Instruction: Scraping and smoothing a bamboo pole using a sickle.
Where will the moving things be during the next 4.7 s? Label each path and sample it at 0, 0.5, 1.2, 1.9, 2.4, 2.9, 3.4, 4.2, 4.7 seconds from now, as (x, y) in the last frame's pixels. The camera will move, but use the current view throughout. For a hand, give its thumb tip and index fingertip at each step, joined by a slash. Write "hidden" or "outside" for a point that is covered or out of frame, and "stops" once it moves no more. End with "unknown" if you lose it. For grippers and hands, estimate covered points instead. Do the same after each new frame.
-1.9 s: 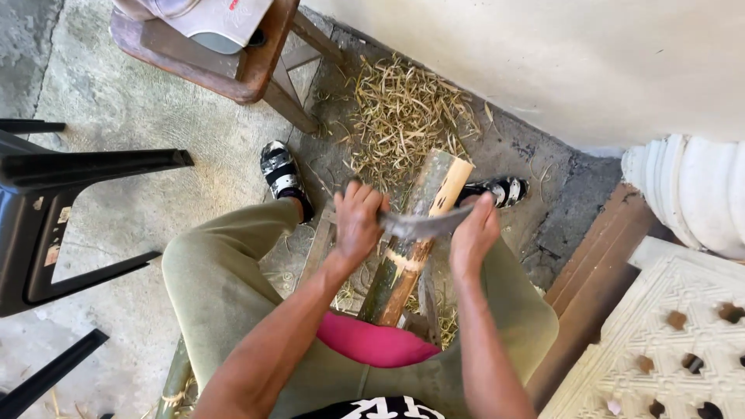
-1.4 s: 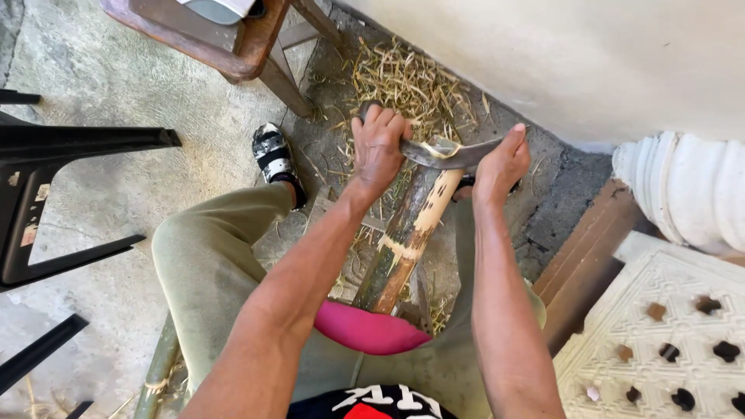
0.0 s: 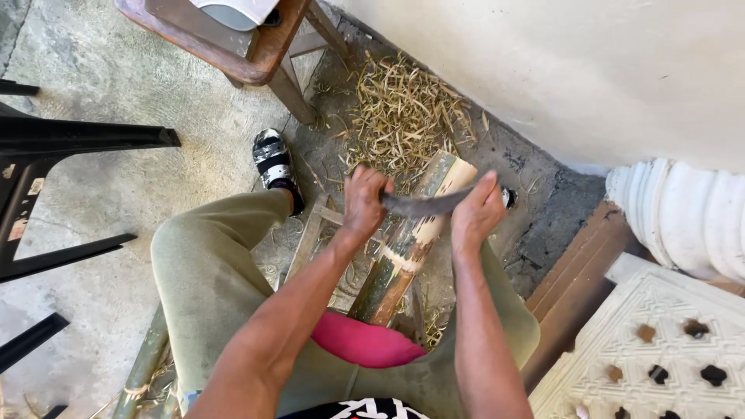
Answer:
curved steel sickle: (417, 207) (406, 189) (376, 217) (249, 193) (266, 214) (278, 212) (284, 216) (292, 218) (284, 210)
left hand: (392, 179)/(387, 192) (406, 185)/(398, 193) (371, 242)/(366, 244) (221, 216)/(212, 212) (233, 226)/(225, 209) (242, 223)/(238, 207) (249, 226)/(245, 211) (264, 226)/(259, 212) (263, 223)/(259, 205)
right hand: (494, 174)/(471, 188) (451, 174)/(480, 172) (410, 200)/(454, 203) (412, 198)/(453, 202) (415, 200)/(454, 203) (414, 203)/(453, 206) (415, 204)/(454, 207) (413, 204)/(453, 207) (406, 200)/(459, 203)

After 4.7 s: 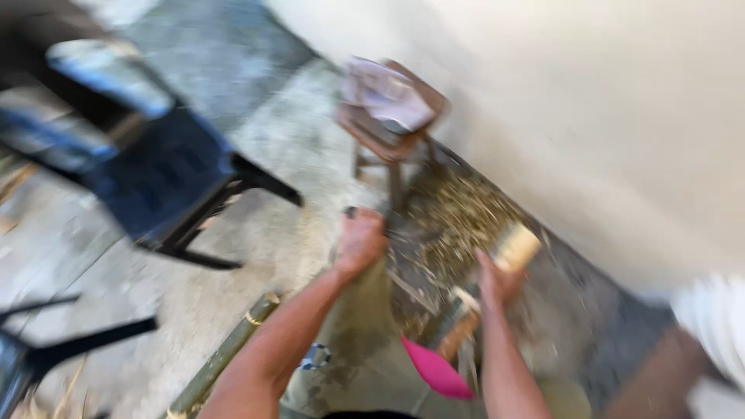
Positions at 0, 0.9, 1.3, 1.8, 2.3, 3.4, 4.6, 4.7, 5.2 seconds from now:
curved steel sickle: (393, 233) (393, 217) (408, 233) (405, 230) (411, 230) (483, 293) (486, 280) (497, 259) (488, 272)
left hand: (377, 238)/(377, 226) (381, 223)/(377, 214) (398, 237)/(394, 225) (396, 234)/(392, 224) (395, 234)/(391, 223) (477, 267)/(469, 266) (489, 244)/(481, 248) (497, 232)/(489, 236) (489, 243)/(483, 246)
right hand: (478, 251)/(519, 265) (493, 262)/(492, 263) (457, 293)/(492, 301) (461, 292)/(490, 301) (460, 293)/(493, 304) (544, 306)/(515, 312) (549, 291)/(527, 296) (559, 274)/(537, 282) (551, 285)/(528, 292)

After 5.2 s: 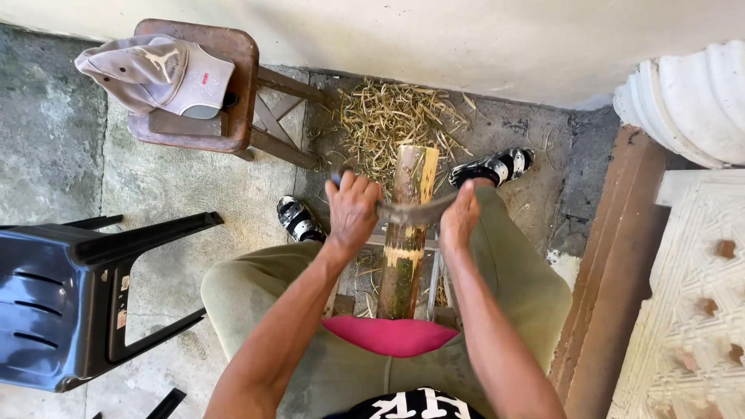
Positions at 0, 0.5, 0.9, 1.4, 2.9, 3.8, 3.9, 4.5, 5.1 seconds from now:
curved steel sickle: (400, 214) (400, 222) (398, 243) (404, 169) (399, 204) (389, 243) (389, 235) (393, 223) (403, 166)
left hand: (380, 189)/(375, 196) (378, 198)/(373, 204) (373, 218)/(373, 218) (377, 151)/(378, 155) (375, 184)/(371, 189) (363, 214)/(356, 222) (363, 211)/(356, 221) (369, 204)/(361, 215) (375, 155)/(375, 162)
right hand: (471, 185)/(454, 203) (469, 195)/(452, 199) (465, 212)/(449, 224) (474, 136)/(458, 153) (467, 165)/(452, 179) (451, 198)/(439, 213) (452, 197)/(439, 214) (454, 183)/(444, 199) (470, 124)/(456, 143)

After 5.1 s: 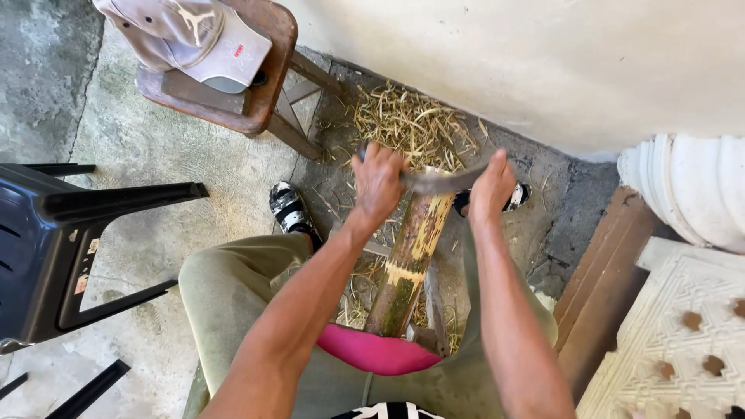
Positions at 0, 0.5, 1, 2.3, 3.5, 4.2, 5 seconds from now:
curved steel sickle: (426, 183) (408, 219) (398, 258) (429, 160) (407, 240) (381, 210) (393, 235)
left hand: (401, 167)/(399, 174) (383, 195)/(382, 200) (376, 230)/(370, 240) (401, 162)/(399, 165) (381, 214)/(380, 217) (398, 230)/(395, 235) (380, 220)/(364, 231)
right hand: (501, 156)/(482, 171) (481, 185)/(461, 198) (463, 220)/(446, 232) (497, 122)/(486, 144) (475, 225)/(457, 237) (395, 213)/(441, 206) (484, 240)/(456, 251)

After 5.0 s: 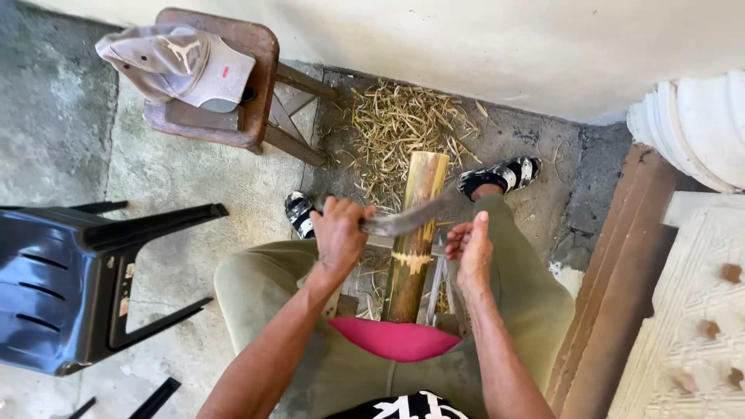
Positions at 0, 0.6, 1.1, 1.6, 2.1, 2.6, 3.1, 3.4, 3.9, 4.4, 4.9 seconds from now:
curved steel sickle: (389, 225) (401, 215) (402, 226) (406, 185) (401, 243) (414, 164) (405, 208) (409, 157) (397, 232) (404, 197) (403, 188)
left hand: (374, 212)/(360, 225) (383, 186)/(373, 194) (389, 196)/(376, 207) (395, 157)/(381, 168) (385, 206)/(375, 217) (395, 140)/(391, 149) (387, 175)/(381, 183) (394, 129)/(385, 141) (376, 200)/(366, 214) (382, 174)/(376, 183) (376, 165)/(373, 172)
right hand: (482, 218)/(456, 233) (470, 194)/(447, 210) (470, 200)/(452, 213) (478, 166)/(459, 179) (465, 223)/(445, 232) (479, 149)/(462, 164) (470, 194)/(452, 202) (474, 139)/(458, 153) (464, 204)/(450, 221) (470, 161)/(455, 178) (469, 149)/(453, 166)

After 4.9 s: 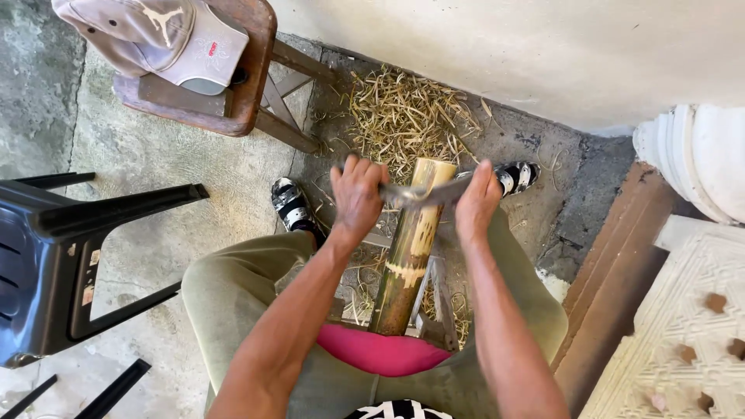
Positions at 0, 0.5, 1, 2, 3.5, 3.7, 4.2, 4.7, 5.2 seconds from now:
curved steel sickle: (412, 197) (398, 268) (419, 161) (407, 207) (385, 209) (395, 203) (401, 269) (417, 196) (404, 261)
left hand: (385, 169)/(381, 177) (373, 235)/(364, 247) (389, 152)/(388, 161) (383, 192)/(379, 203) (404, 229)/(409, 234) (386, 222)/(387, 228) (382, 243)/(373, 251) (401, 162)/(389, 170) (383, 227)/(379, 235)
right hand: (489, 162)/(468, 177) (464, 234)/(452, 248) (493, 129)/(475, 150) (477, 164)/(459, 184) (403, 238)/(412, 219) (416, 235)/(418, 219) (465, 253)/(449, 271) (493, 176)/(467, 190) (470, 238)/(452, 251)

